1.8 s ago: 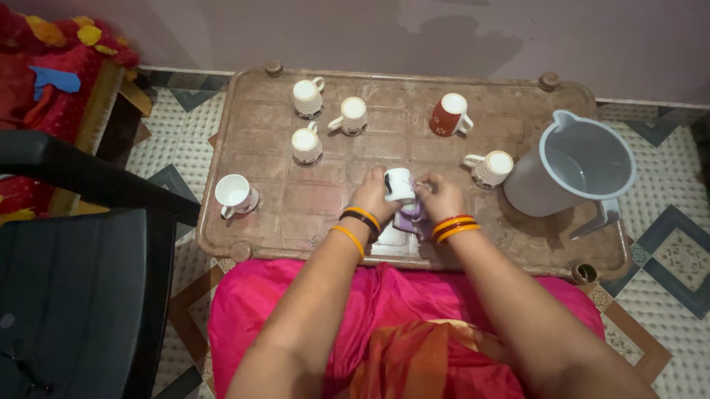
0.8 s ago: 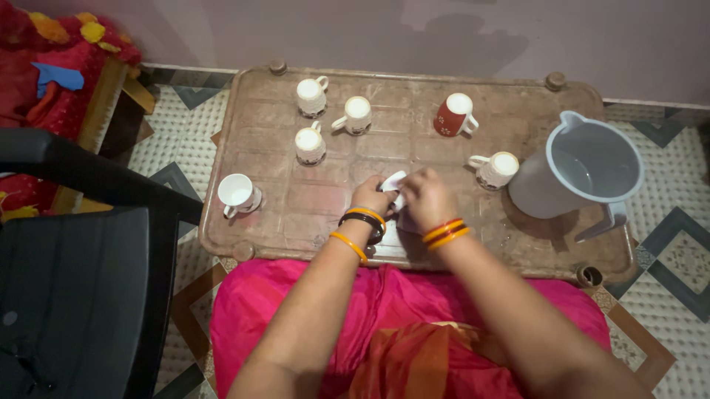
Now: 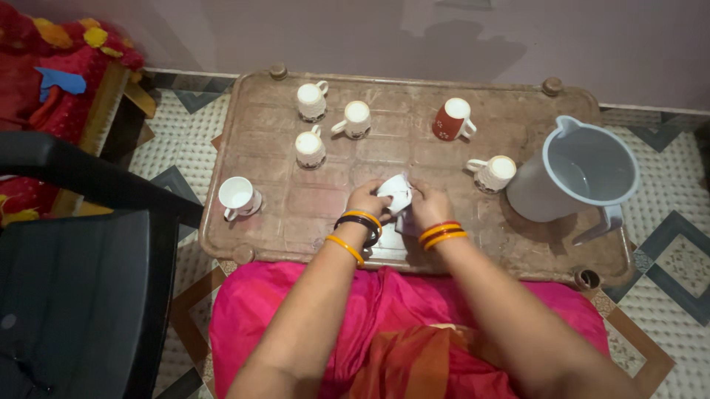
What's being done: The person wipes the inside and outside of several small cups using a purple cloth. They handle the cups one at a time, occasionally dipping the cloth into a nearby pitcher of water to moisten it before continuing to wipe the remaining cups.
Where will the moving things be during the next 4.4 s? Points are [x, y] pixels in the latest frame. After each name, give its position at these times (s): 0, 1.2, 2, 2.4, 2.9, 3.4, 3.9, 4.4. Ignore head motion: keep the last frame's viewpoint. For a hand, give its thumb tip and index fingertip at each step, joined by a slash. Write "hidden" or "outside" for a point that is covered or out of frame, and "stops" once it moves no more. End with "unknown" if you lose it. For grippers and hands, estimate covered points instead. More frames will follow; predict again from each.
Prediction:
small white patterned cup: [395, 193] [386, 199] [390, 193] [413, 194] [394, 188] [398, 191] [394, 179] [386, 180]
purple cloth: [408, 222] [386, 181] [391, 171] [414, 227] [402, 222] [405, 224] [420, 208] [409, 208]
left hand: [391, 200]/[389, 185] [387, 190]/[392, 186] [391, 186]/[398, 180] [402, 191]/[408, 184] [401, 194]/[409, 185] [401, 196]/[406, 183] [375, 172]/[388, 161] [367, 172]/[380, 168]
right hand: [416, 192]/[411, 181] [404, 211]/[392, 184] [400, 200]/[394, 175] [428, 178]/[424, 193] [408, 192]/[401, 173] [411, 182]/[404, 169] [432, 164]/[426, 164] [412, 186]/[411, 181]

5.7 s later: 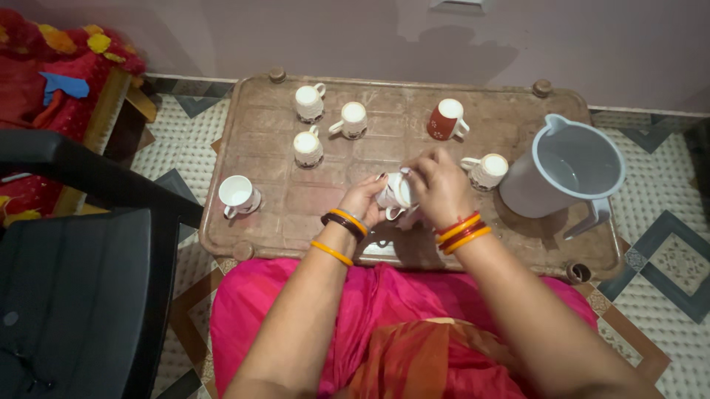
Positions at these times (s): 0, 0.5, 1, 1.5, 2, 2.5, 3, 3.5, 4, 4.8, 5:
small white patterned cup: [396, 192] [416, 191] [412, 180] [387, 190] [383, 185] [384, 185] [383, 186] [384, 186] [386, 183] [385, 189] [396, 178]
purple cloth: [414, 218] [419, 223] [414, 219] [431, 200] [395, 177] [395, 189] [396, 185] [397, 183] [400, 183] [400, 187] [397, 217]
left hand: [385, 177]/[395, 174] [409, 193]/[412, 179] [393, 183]/[397, 168] [369, 177]/[385, 168] [376, 165]/[390, 164] [375, 164]/[386, 163] [373, 161]/[386, 163] [373, 164]/[381, 162] [378, 164]/[383, 160] [380, 161]/[388, 171] [383, 162]/[391, 157]
right hand: [409, 174]/[408, 167] [434, 172]/[421, 184] [436, 176]/[425, 167] [431, 161]/[440, 155] [377, 206]/[382, 200] [380, 203]/[381, 182] [378, 218]/[379, 190] [377, 217]/[378, 197] [382, 203]/[376, 198] [387, 216]/[381, 202] [394, 190]/[391, 183]

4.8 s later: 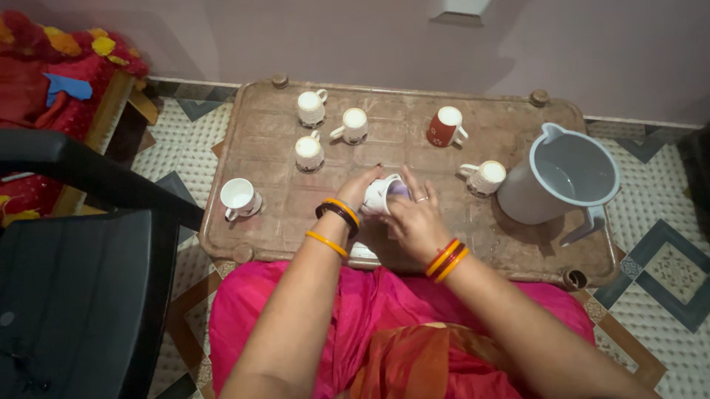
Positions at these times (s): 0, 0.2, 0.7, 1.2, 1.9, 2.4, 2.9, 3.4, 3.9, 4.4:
small white patterned cup: [383, 194] [394, 183] [393, 187] [390, 187] [391, 185] [390, 185] [384, 190] [385, 191] [372, 186] [384, 190]
purple cloth: [397, 192] [394, 221] [391, 225] [389, 222] [395, 219] [389, 220] [398, 191] [399, 189] [410, 209] [413, 204]
left hand: [378, 167]/[385, 177] [381, 167]/[388, 162] [381, 168]/[389, 170] [377, 165]/[386, 176] [379, 165]/[389, 175] [377, 167]/[384, 179] [371, 169]/[378, 192] [371, 173]/[380, 186] [354, 170]/[377, 176] [364, 173]/[385, 186]
right hand: [384, 220]/[378, 206] [392, 194]/[389, 187] [390, 213]/[388, 198] [390, 213]/[384, 199] [400, 212]/[391, 195] [399, 218]/[386, 198] [387, 227]/[377, 195] [391, 217]/[382, 195] [421, 189]/[414, 180] [420, 178]/[418, 167]

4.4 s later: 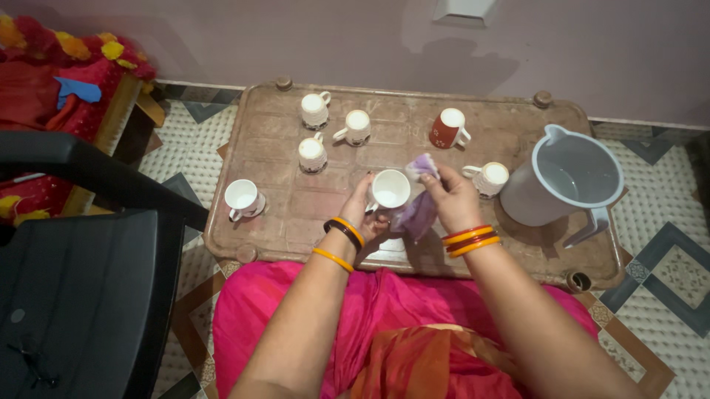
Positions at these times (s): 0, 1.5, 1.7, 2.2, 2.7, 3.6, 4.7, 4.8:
purple cloth: [418, 205] [410, 219] [403, 220] [408, 222] [404, 218] [413, 218] [423, 206] [424, 206]
left hand: [369, 174]/[390, 187] [384, 171]/[393, 190] [378, 172]/[387, 180] [380, 162]/[393, 164] [383, 167]/[392, 168] [395, 176]/[399, 164] [360, 167]/[375, 159] [363, 170]/[385, 162]
right hand: [425, 179]/[423, 168] [412, 186]/[407, 171] [412, 183]/[420, 175] [420, 184]/[421, 176] [412, 178]/[413, 168] [415, 172]/[427, 165] [430, 177]/[421, 163] [438, 177]/[429, 160]

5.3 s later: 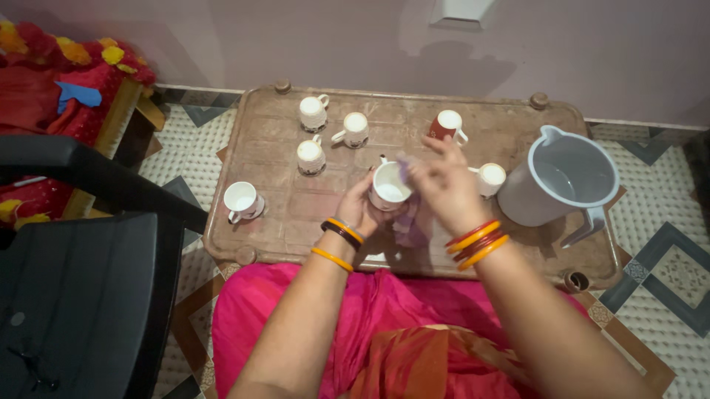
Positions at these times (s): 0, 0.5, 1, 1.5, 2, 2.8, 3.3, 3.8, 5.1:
small white patterned cup: [390, 186] [390, 199] [389, 196] [392, 195] [398, 209] [403, 190] [405, 179] [414, 178] [424, 179]
purple cloth: [412, 214] [408, 242] [397, 234] [400, 202] [411, 238] [410, 185] [417, 164] [426, 187] [436, 190]
left hand: [371, 171]/[393, 165] [384, 175]/[400, 178] [381, 174]/[399, 178] [388, 175]/[398, 170] [389, 193]/[395, 187] [396, 201]/[404, 187] [410, 192]/[414, 178] [407, 195]/[414, 185] [420, 193]/[423, 175]
right hand: [413, 173]/[411, 171] [397, 241]/[398, 207] [392, 240]/[401, 203] [391, 234]/[407, 200] [416, 231]/[407, 203] [416, 151]/[426, 133] [413, 174]/[414, 153] [434, 153]/[427, 157] [440, 149]/[428, 153]

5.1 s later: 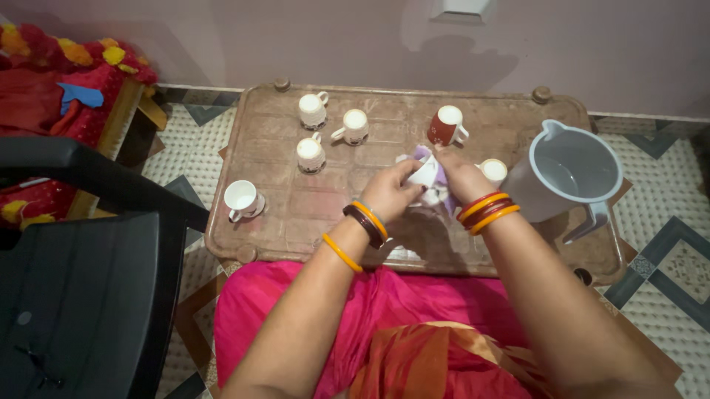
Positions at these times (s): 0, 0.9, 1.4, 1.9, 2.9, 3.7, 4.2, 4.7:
small white patterned cup: [424, 175] [435, 188] [407, 179] [426, 191] [414, 172] [410, 172] [425, 173] [409, 174]
purple cloth: [436, 186] [443, 209] [412, 178] [444, 205] [428, 191] [419, 170] [435, 192] [426, 205]
left hand: [420, 189]/[423, 171] [421, 188]/[431, 177] [412, 195]/[420, 178] [422, 208]/[433, 185] [419, 190]/[427, 175] [409, 174]/[420, 172] [418, 184]/[428, 172] [405, 182]/[408, 170]
right hand: [440, 145]/[428, 148] [443, 158]/[429, 170] [418, 172]/[417, 160] [432, 167]/[417, 176] [430, 147]/[415, 148] [432, 153]/[431, 141] [437, 154]/[421, 155] [431, 165]/[417, 166]

